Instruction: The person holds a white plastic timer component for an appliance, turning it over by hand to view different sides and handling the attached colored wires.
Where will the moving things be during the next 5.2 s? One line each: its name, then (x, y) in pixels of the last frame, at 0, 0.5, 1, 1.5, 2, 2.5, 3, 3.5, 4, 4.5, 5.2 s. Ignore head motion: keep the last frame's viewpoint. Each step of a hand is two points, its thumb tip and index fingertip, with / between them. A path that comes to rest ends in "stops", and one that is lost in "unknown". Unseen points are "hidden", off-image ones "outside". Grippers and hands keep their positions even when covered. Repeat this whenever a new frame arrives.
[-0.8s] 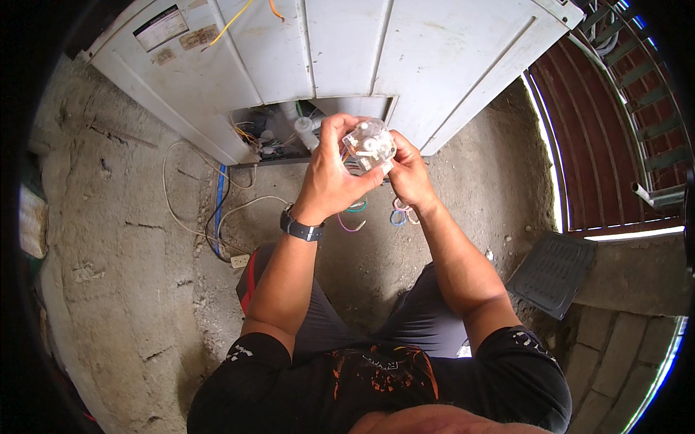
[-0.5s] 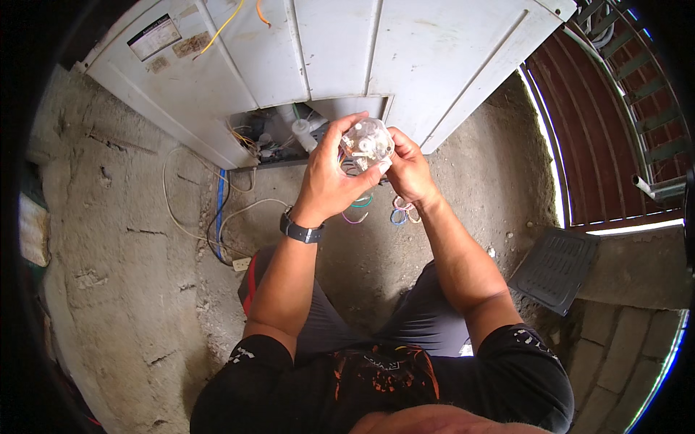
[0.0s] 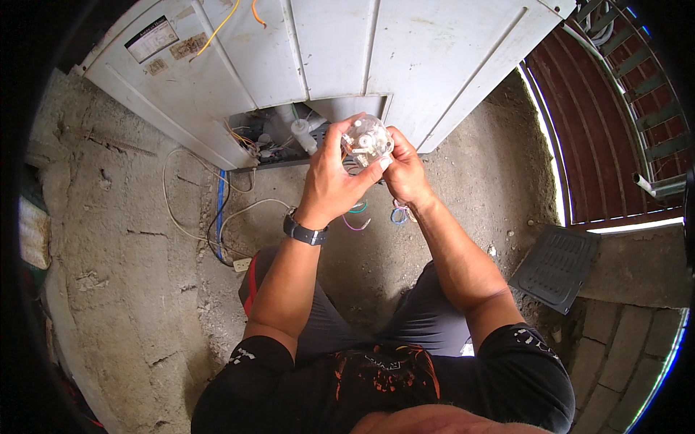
white and clear plastic appliance timer with colored wires: (367, 141) (365, 139) (365, 139) (367, 141) (371, 138) (374, 143) (376, 142) (396, 135) (406, 135) (384, 137) (386, 133)
left hand: (385, 161)/(362, 118) (386, 159)/(358, 120) (384, 160)/(357, 120) (382, 163)/(358, 116) (389, 159)/(356, 115) (387, 165)/(358, 123) (390, 164)/(357, 125) (394, 163)/(366, 136) (401, 163)/(374, 133) (393, 162)/(372, 120) (399, 159)/(374, 120)
right hand: (375, 143)/(368, 140) (373, 145)/(368, 140) (371, 145)/(367, 140) (371, 146)/(368, 140) (377, 141)/(371, 135) (379, 141)/(371, 133) (375, 145)/(372, 135) (384, 143)/(385, 124) (389, 139)/(390, 124) (388, 141)/(378, 126) (391, 136)/(387, 129)

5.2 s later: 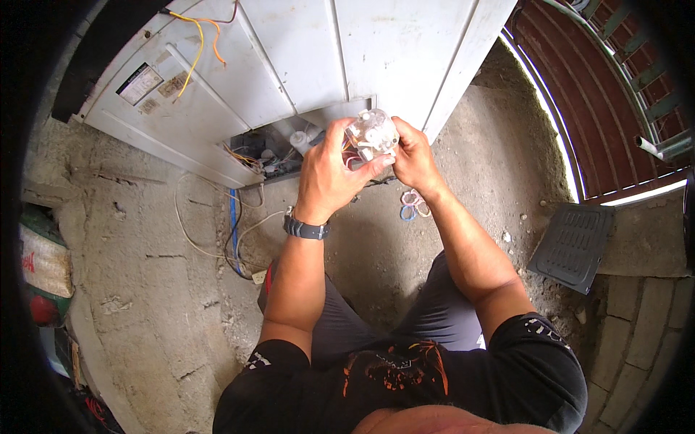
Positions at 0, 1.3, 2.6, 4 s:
white and clear plastic appliance timer with colored wires: (372, 135) (355, 119) (359, 124) (365, 130)
left hand: (386, 158)/(357, 123) (320, 117)/(368, 134) (323, 125)/(376, 138) (338, 133)/(379, 144)

